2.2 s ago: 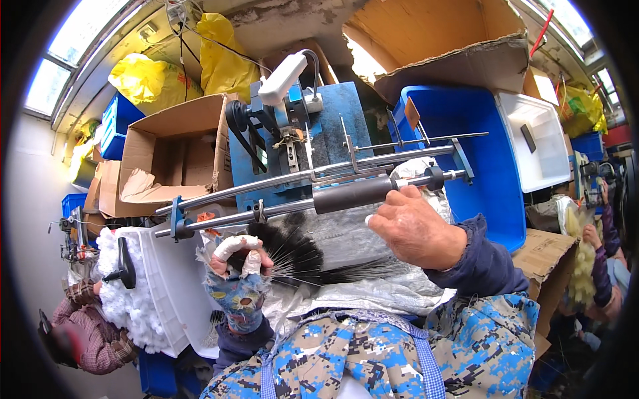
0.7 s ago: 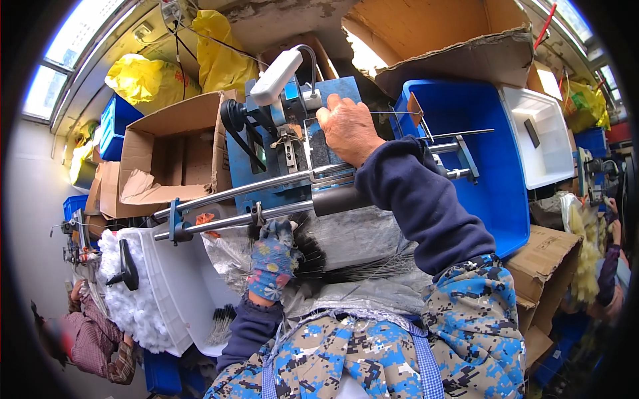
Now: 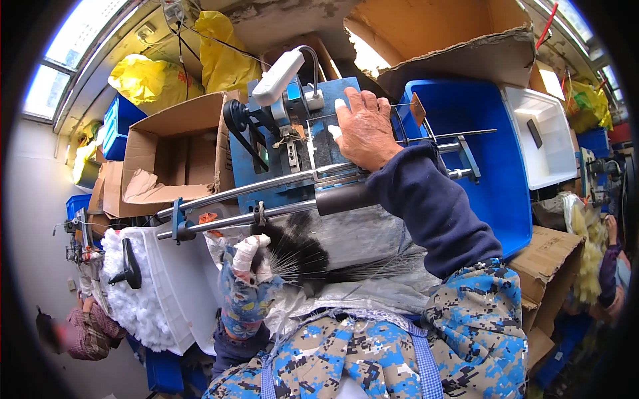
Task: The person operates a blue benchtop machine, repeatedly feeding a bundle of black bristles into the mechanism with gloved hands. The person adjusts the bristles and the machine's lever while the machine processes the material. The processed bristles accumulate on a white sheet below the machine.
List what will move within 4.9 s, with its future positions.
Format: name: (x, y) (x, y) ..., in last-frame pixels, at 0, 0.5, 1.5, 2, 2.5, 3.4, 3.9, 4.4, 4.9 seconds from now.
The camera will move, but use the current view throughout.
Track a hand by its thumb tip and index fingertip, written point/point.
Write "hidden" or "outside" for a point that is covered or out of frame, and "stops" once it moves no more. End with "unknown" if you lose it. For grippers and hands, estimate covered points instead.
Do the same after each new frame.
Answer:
bundle of black bristle brushes on wire stems: (276, 261) (271, 263) (265, 267) (268, 271) (300, 265) (290, 260) (257, 262) (256, 266) (263, 264)
thin wire brush: hidden hidden hidden hidden hidden (332, 123) (377, 111) (375, 109) (373, 107)
left hand: (264, 256)/(258, 233) (266, 258)/(248, 234) (260, 260)/(229, 243) (265, 262)/(241, 254) (294, 254)/(280, 246) (289, 247)/(277, 218) (250, 254)/(221, 233) (246, 258)/(205, 229) (259, 257)/(225, 228)
right hand: (342, 132)/(343, 114) (336, 153)/(343, 122) (361, 118)/(359, 106) (366, 257)/(348, 233) (315, 275)/(296, 246) (337, 137)/(325, 129) (329, 125)/(325, 120) (324, 120)/(318, 116) (324, 124)/(322, 121)

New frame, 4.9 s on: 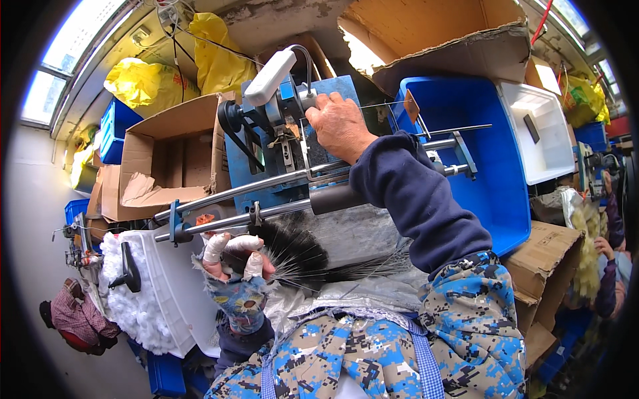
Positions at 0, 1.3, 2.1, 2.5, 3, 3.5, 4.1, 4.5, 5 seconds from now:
sliding carriage with dark cylindrical handle: (342, 198) (347, 198) (292, 207) (349, 197) stops
bundle of black bristle brushes on wire stems: (260, 264) (281, 265) (276, 271) (277, 266) (266, 274) (277, 271) (290, 267) (285, 265) (267, 265)
thin wire brush: (369, 106) (355, 107) (317, 115) (357, 108) (352, 128) hidden hidden hidden hidden
left hand: (256, 257)/(222, 229) (286, 260)/(257, 230) (285, 266)/(262, 242) (283, 260)/(259, 236) (265, 267)/(245, 248) (289, 262)/(277, 246) (289, 245)/(282, 218) (280, 251)/(275, 224) (253, 257)/(250, 238)
right hand: (320, 123)/(318, 120) (339, 150)/(347, 119) (287, 160)/(299, 130) (347, 150)/(351, 124) (376, 137)/(375, 139) (305, 278)/(285, 255) (325, 120)/(323, 117) stops

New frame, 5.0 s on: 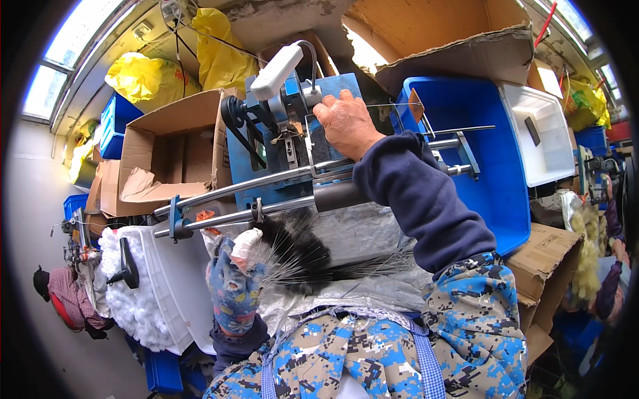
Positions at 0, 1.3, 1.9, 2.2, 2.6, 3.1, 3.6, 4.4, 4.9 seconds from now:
sliding carriage with dark cylindrical handle: (344, 195) (293, 205) (353, 194) stops
bundle of black bristle brushes on wire stems: (268, 262) (261, 277) (261, 279) (252, 287) (311, 284) (297, 259) (289, 260) (247, 273) (257, 271)
thin wire brush: (373, 106) (321, 111) (353, 105) (353, 132) hidden hidden hidden hidden hidden
thin wire brush: hidden hidden hidden hidden hidden (359, 124) (377, 106) (376, 105) (372, 102)
left hand: (254, 254)/(252, 234) (249, 269)/(254, 259) (255, 271)/(255, 255) (241, 277)/(244, 266) (295, 274)/(293, 256) (295, 265)/(288, 234) (287, 250)/(280, 227) (235, 266)/(206, 251) (251, 261)/(240, 248)
right hand: (328, 120)/(323, 117) (287, 157)/(299, 120) (360, 114)/(358, 95) (385, 140)/(376, 142) (319, 297)/(286, 264) (354, 134)/(347, 125) (332, 117)/(328, 114) (329, 117)/(325, 116) (323, 117)/(319, 118)

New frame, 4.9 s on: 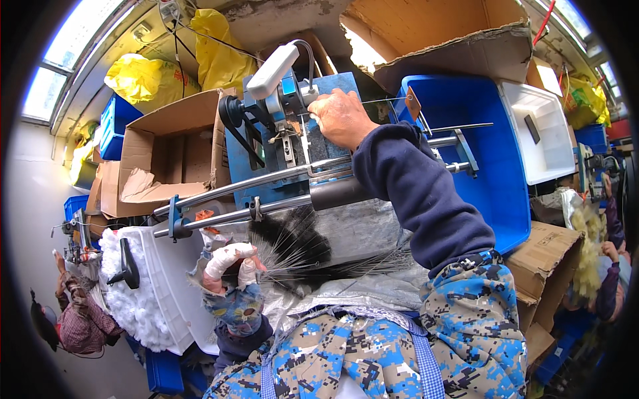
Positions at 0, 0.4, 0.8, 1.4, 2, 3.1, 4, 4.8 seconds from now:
sliding carriage with dark cylindrical handle: (342, 194) (342, 194) (342, 194) (342, 194) (347, 192) (330, 196) (345, 193) (345, 193)
bundle of black bristle brushes on wire stems: (256, 269) (258, 271) (263, 271) (265, 272) (266, 273) (262, 274) (275, 275) (274, 266)
thin wire brush: (369, 101) (369, 102) (369, 102) (369, 103) (360, 104) (338, 107) hidden hidden
left hand: (249, 260)/(238, 247) (252, 261)/(249, 252) (262, 256)/(258, 247) (265, 259)/(263, 250) (266, 259)/(265, 253) (263, 262)/(258, 254) (266, 269)/(252, 260) (267, 278)/(268, 268)
right hand: (321, 116)/(316, 117) (325, 116)/(321, 116) (324, 119)/(321, 118) (324, 118)/(321, 118) (336, 136)/(346, 111) (324, 150)/(331, 115) (334, 269)/(310, 237) (327, 114)/(326, 112)

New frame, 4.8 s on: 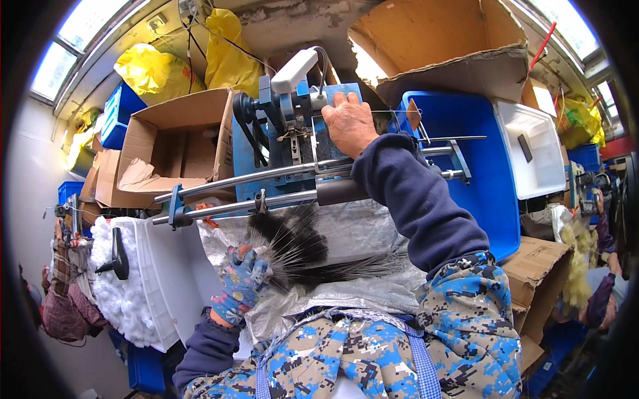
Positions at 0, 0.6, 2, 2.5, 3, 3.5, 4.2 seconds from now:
sliding carriage with dark cylindrical handle: (345, 191) (345, 191) (347, 190) (298, 197) (350, 189) stops
bundle of black bristle brushes on wire stems: (270, 263) (255, 260) (271, 250) (261, 257) (246, 256) (308, 246) (308, 249)
thin wire brush: (377, 111) (374, 111) (363, 111) (327, 115) (358, 112) hidden hidden
left hand: (262, 275)/(264, 264) (255, 266)/(208, 238) (269, 249)/(235, 215) (257, 254)/(222, 229) (227, 248)/(197, 227) (308, 252)/(286, 241) (309, 249)/(311, 221)
right hand: (333, 119)/(332, 117) (328, 120)/(328, 118) (341, 151)/(350, 122) (298, 157)/(310, 125) (374, 120)/(369, 119) (329, 252)/(301, 227) (329, 122)/(326, 118)

